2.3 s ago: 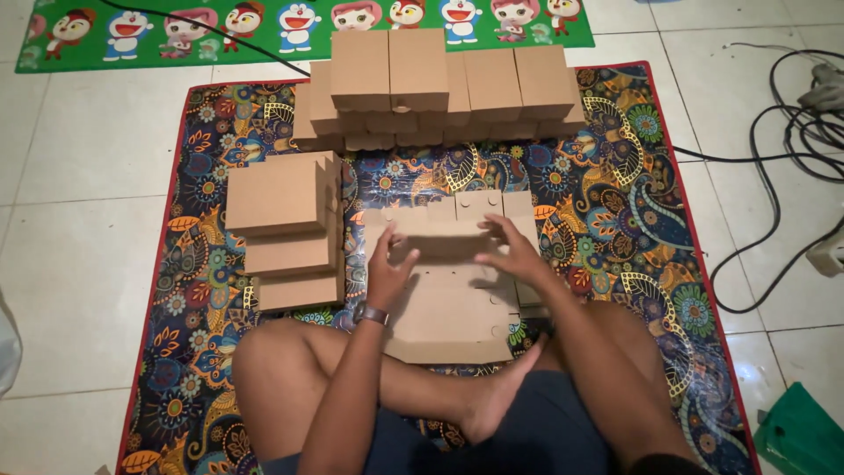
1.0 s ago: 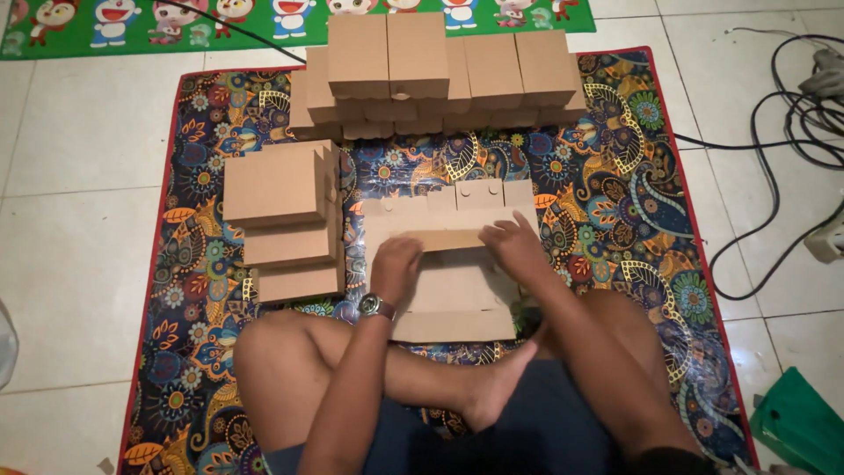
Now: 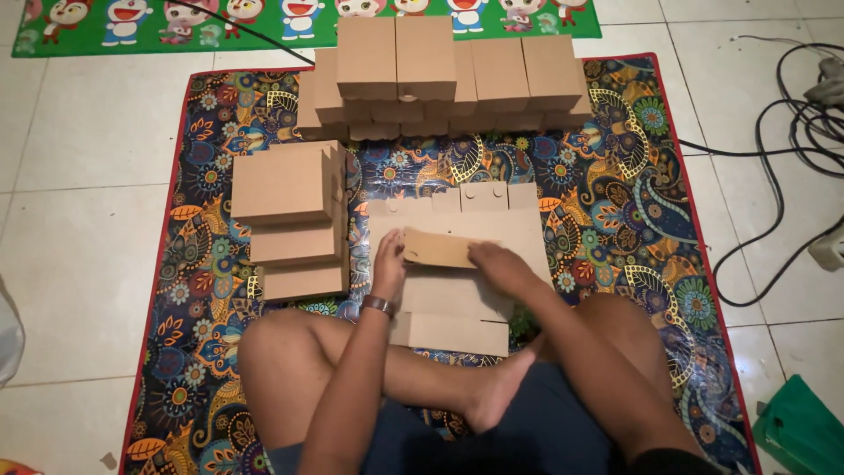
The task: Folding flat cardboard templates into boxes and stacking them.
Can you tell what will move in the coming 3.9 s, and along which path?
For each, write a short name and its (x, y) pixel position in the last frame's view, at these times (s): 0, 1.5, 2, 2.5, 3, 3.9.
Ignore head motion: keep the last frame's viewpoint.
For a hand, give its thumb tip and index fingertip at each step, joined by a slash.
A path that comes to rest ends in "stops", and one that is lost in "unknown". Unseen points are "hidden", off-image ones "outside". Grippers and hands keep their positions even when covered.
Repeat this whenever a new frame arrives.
brown cardboard box template: (448, 280) (452, 269) (456, 294) (452, 297) (456, 294) (446, 254)
left hand: (396, 240)/(394, 228) (436, 271)/(441, 254) (450, 305)/(454, 301) (446, 348)/(453, 318) (443, 336)/(460, 313) (400, 296)/(379, 286)
right hand: (478, 262)/(467, 253) (528, 229)/(527, 224) (542, 223)/(542, 223) (421, 292)/(422, 270) (499, 277)/(513, 265) (497, 283)/(507, 270)

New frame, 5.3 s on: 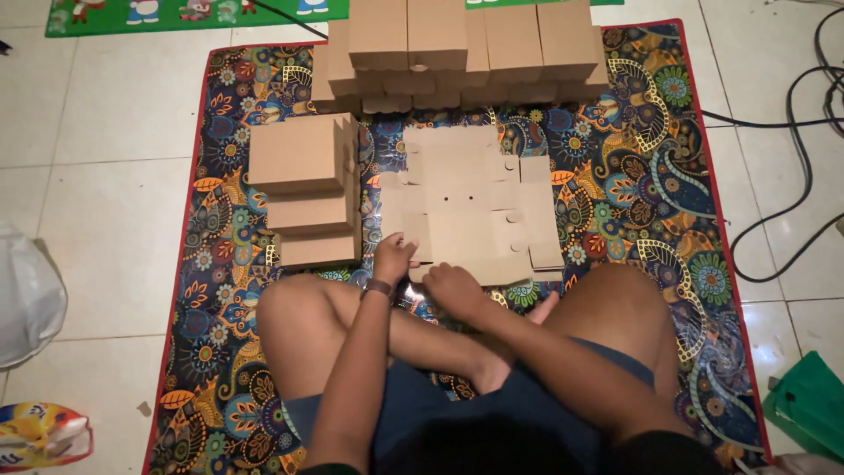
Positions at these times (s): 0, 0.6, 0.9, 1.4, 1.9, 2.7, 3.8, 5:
brown cardboard box template: (459, 211) (467, 208) (466, 205) (467, 205) (465, 208) (456, 196) (448, 200) (444, 197)
left hand: (413, 243)/(406, 236) (441, 253)/(428, 237) (442, 254)/(429, 239) (446, 254)/(442, 249) (450, 250)/(435, 236) (419, 244)/(416, 226) (480, 247)/(475, 241) (471, 254)/(477, 242)
right hand: (431, 290)/(434, 283) (445, 261)/(447, 260) (444, 261)/(446, 253) (442, 260)/(445, 249) (455, 261)/(447, 254) (559, 250)/(554, 231) (492, 241)/(494, 246) (470, 246)/(484, 214)

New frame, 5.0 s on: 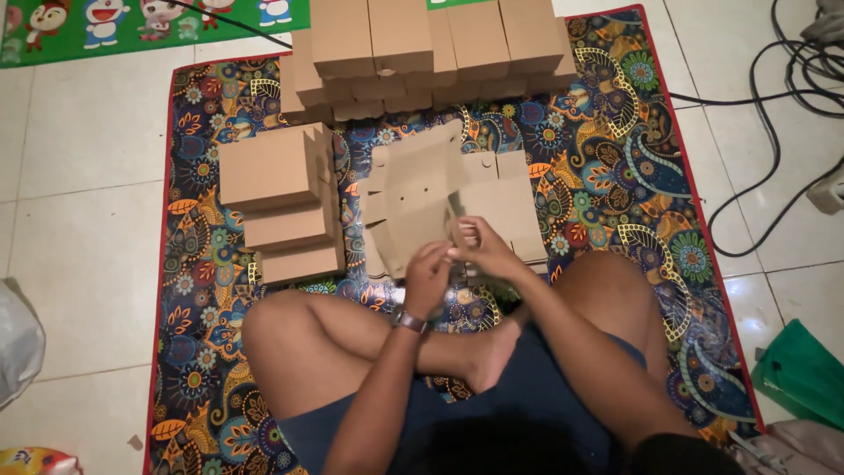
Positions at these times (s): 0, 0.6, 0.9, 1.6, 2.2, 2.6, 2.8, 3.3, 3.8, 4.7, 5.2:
brown cardboard box template: (417, 205) (435, 220) (469, 225) (464, 231) (466, 231) (459, 231) (468, 232) (431, 216) (431, 212) (418, 225) (414, 226)
left hand: (449, 258)/(454, 246) (433, 252)/(397, 219) (478, 282)/(469, 238) (432, 253)/(433, 251) (433, 248)/(437, 249) (441, 249)/(417, 235) (442, 246)/(439, 241) (393, 233)/(390, 225) (456, 232)/(440, 233) (445, 245)/(446, 233) (446, 247)/(443, 233)
right hand: (446, 251)/(459, 216) (479, 255)/(497, 236) (462, 212)/(470, 199) (444, 249)/(442, 243) (443, 253)/(440, 249) (443, 251)/(441, 248) (446, 249)/(441, 247) (472, 222)/(515, 191) (451, 233)/(490, 197) (452, 241)/(454, 245) (458, 237)/(455, 241)

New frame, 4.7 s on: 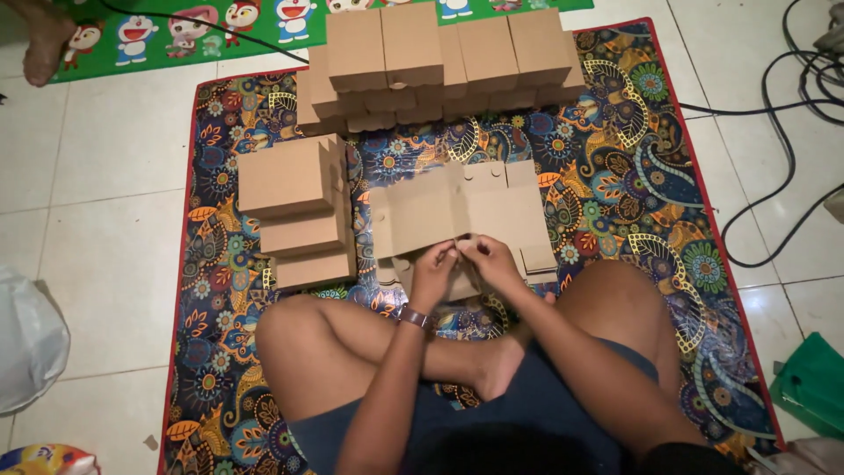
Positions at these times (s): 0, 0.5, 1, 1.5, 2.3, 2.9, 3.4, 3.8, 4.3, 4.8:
brown cardboard box template: (427, 235) (424, 235) (438, 243) (446, 250) (482, 261) (484, 249) (482, 245) (486, 249) (490, 253) (496, 262)
left hand: (454, 254)/(455, 243) (455, 256)/(452, 242) (464, 270)/(468, 258) (391, 228)/(388, 231) (444, 253)/(451, 246) (449, 253)/(451, 250) (450, 252)/(452, 251) (452, 256)/(455, 254) (464, 260)/(446, 250) (453, 261)/(447, 244)
right hand: (461, 250)/(463, 254) (467, 247)/(464, 250) (452, 247)/(475, 236) (469, 251)/(485, 232) (483, 251)/(480, 256) (457, 255)/(461, 252) (458, 256)/(464, 250) (459, 258)/(459, 255) (460, 266)/(463, 260) (461, 268)/(465, 257)

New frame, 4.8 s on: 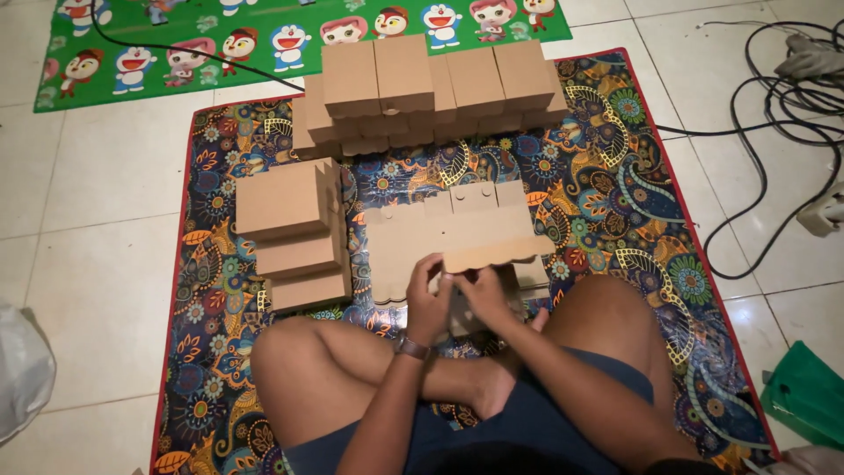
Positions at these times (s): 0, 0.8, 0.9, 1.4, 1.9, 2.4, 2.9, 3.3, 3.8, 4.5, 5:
brown cardboard box template: (491, 274) (422, 270) (421, 269) (417, 265) (423, 260) (428, 268) (447, 259) (444, 237) (445, 252) (445, 252) (441, 241)
left hand: (449, 275)/(443, 258) (466, 270)/(455, 275) (460, 274)/(448, 269) (454, 277)/(455, 269) (458, 284)/(444, 257) (469, 286)/(456, 269) (405, 244)/(392, 220) (407, 240)/(403, 214) (409, 267)/(411, 258) (417, 276)/(411, 260) (420, 266)/(417, 250)
right hand: (457, 282)/(460, 272) (474, 263)/(469, 258) (463, 266)/(461, 258) (456, 270)/(458, 265) (456, 274)/(459, 263) (447, 280)/(468, 271) (488, 250)/(494, 206) (491, 224)/(479, 192) (486, 253)/(475, 244) (469, 278)/(454, 248) (462, 271)/(458, 240)

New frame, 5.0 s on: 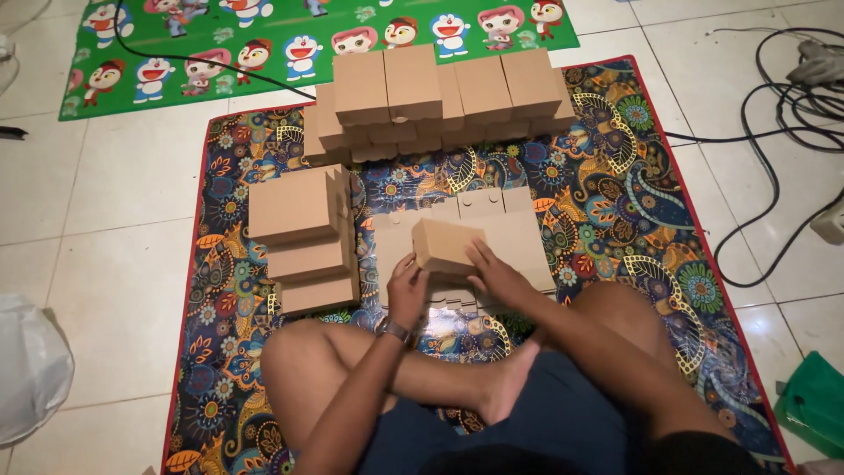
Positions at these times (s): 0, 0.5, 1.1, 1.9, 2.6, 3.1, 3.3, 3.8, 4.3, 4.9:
brown cardboard box template: (448, 248) (439, 253) (439, 251) (496, 57) (477, 64) (476, 61) (476, 61) (480, 68) stops
left hand: (427, 273)/(424, 258) (422, 260)/(396, 248) (403, 243)/(411, 248) (429, 233)/(426, 225) (439, 238)/(434, 230) (440, 238)/(434, 232) (441, 238)/(434, 232) (440, 236)/(434, 230) (458, 256)/(451, 243) (462, 308)/(462, 275)
right hand: (469, 279)/(465, 248) (468, 284)/(452, 255) (478, 274)/(463, 255) (504, 103)/(497, 80) (488, 108)/(479, 85) (485, 104)/(479, 84) (485, 106)/(478, 85) (489, 212)/(479, 192) (719, 377)/(734, 362) (498, 288)/(494, 263)

